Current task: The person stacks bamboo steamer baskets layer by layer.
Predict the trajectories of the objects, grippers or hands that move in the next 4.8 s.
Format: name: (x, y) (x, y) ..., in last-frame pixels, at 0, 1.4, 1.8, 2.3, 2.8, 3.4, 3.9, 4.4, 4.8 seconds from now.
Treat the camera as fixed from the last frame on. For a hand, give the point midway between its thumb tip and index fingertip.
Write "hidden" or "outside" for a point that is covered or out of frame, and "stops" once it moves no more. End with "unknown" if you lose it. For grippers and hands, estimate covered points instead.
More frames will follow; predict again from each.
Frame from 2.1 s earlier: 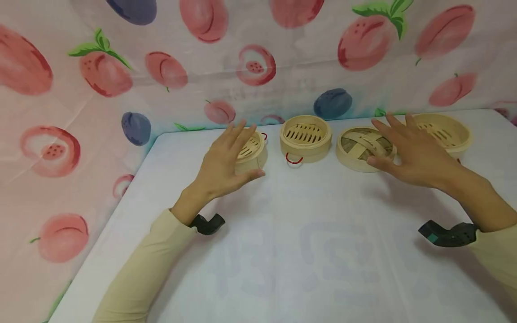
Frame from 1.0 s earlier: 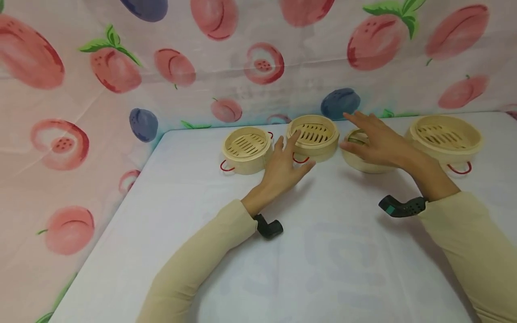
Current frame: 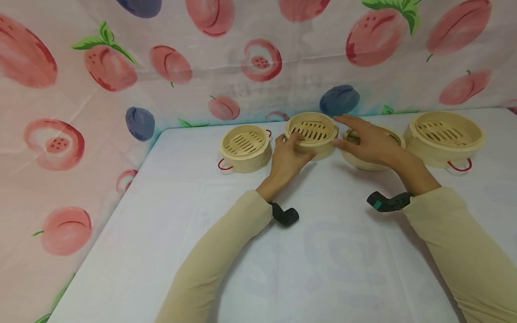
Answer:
bamboo steamer basket with red handles: (311, 135) (317, 148) (315, 153) (314, 164) (310, 173) (309, 181) stops
left hand: (310, 146) (302, 157) (295, 161) (287, 170) (285, 173) (285, 184) (285, 186) (283, 180) (266, 160)
right hand: (335, 130) (341, 131) (339, 143) (342, 162) (339, 177) (334, 189) (332, 191) (335, 180) (336, 180)

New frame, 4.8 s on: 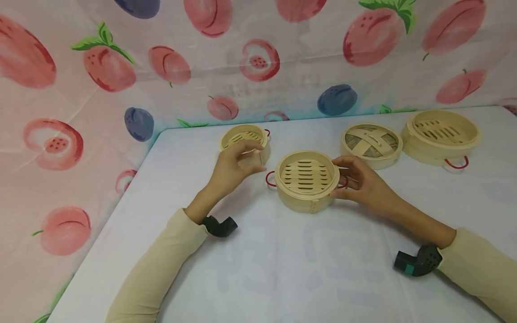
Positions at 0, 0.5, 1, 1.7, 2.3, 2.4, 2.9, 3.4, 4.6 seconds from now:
bamboo steamer basket with red handles: (245, 144) (245, 144) (245, 144) (245, 147) (245, 148) (245, 148) (245, 147) (243, 142) (258, 135)
left hand: (265, 159) (236, 140) (233, 149) (236, 157) (235, 156) (235, 156) (234, 155) (232, 150) (247, 146)

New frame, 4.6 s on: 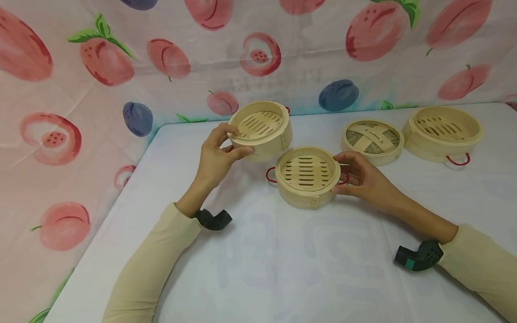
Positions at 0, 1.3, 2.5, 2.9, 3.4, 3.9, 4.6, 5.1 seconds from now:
bamboo steamer basket with red handles: (260, 131) (278, 140) (294, 154) (298, 155) (304, 157) (307, 159) stops
left hand: (248, 142) (263, 152) (279, 164) (283, 166) (288, 169) stops
right hand: (335, 174) (334, 174) (336, 170) (338, 164) (340, 163) (341, 161) stops

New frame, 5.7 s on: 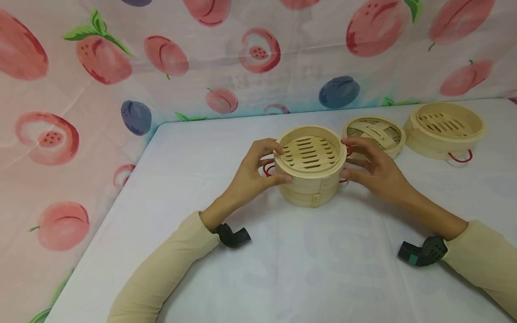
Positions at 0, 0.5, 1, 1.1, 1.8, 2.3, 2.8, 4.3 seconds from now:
right hand: (344, 157) (344, 159) (345, 158) (345, 158) (345, 160) (345, 160) (348, 157) (479, 94)

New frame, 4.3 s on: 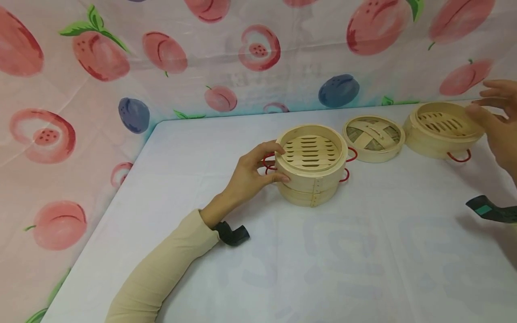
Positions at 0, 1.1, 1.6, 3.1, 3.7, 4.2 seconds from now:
bamboo steamer basket with red handles: (443, 130) (443, 130) (443, 130) (439, 128) (444, 124) (447, 105)
right hand: (479, 93) (460, 136) (459, 135) (445, 135) (455, 126) (462, 112)

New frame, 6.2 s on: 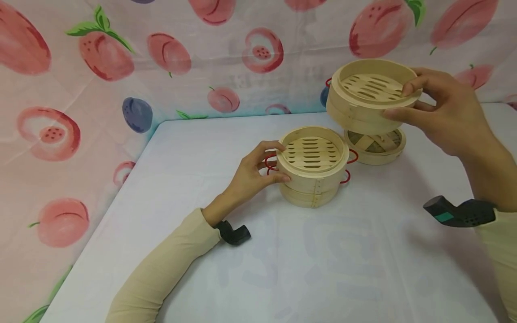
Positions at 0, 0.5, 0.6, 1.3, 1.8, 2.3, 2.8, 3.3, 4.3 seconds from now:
bamboo steamer basket with red handles: (374, 96) (354, 102) (352, 105) (334, 125) (326, 132) (321, 136) (320, 136) (318, 136) (313, 138)
left hand: (287, 165) (287, 164) (286, 163) (284, 159) (282, 157) stops
right hand: (395, 106) (375, 112) (372, 115) (354, 134) (350, 141) (345, 144) (343, 146) (342, 146) (337, 148)

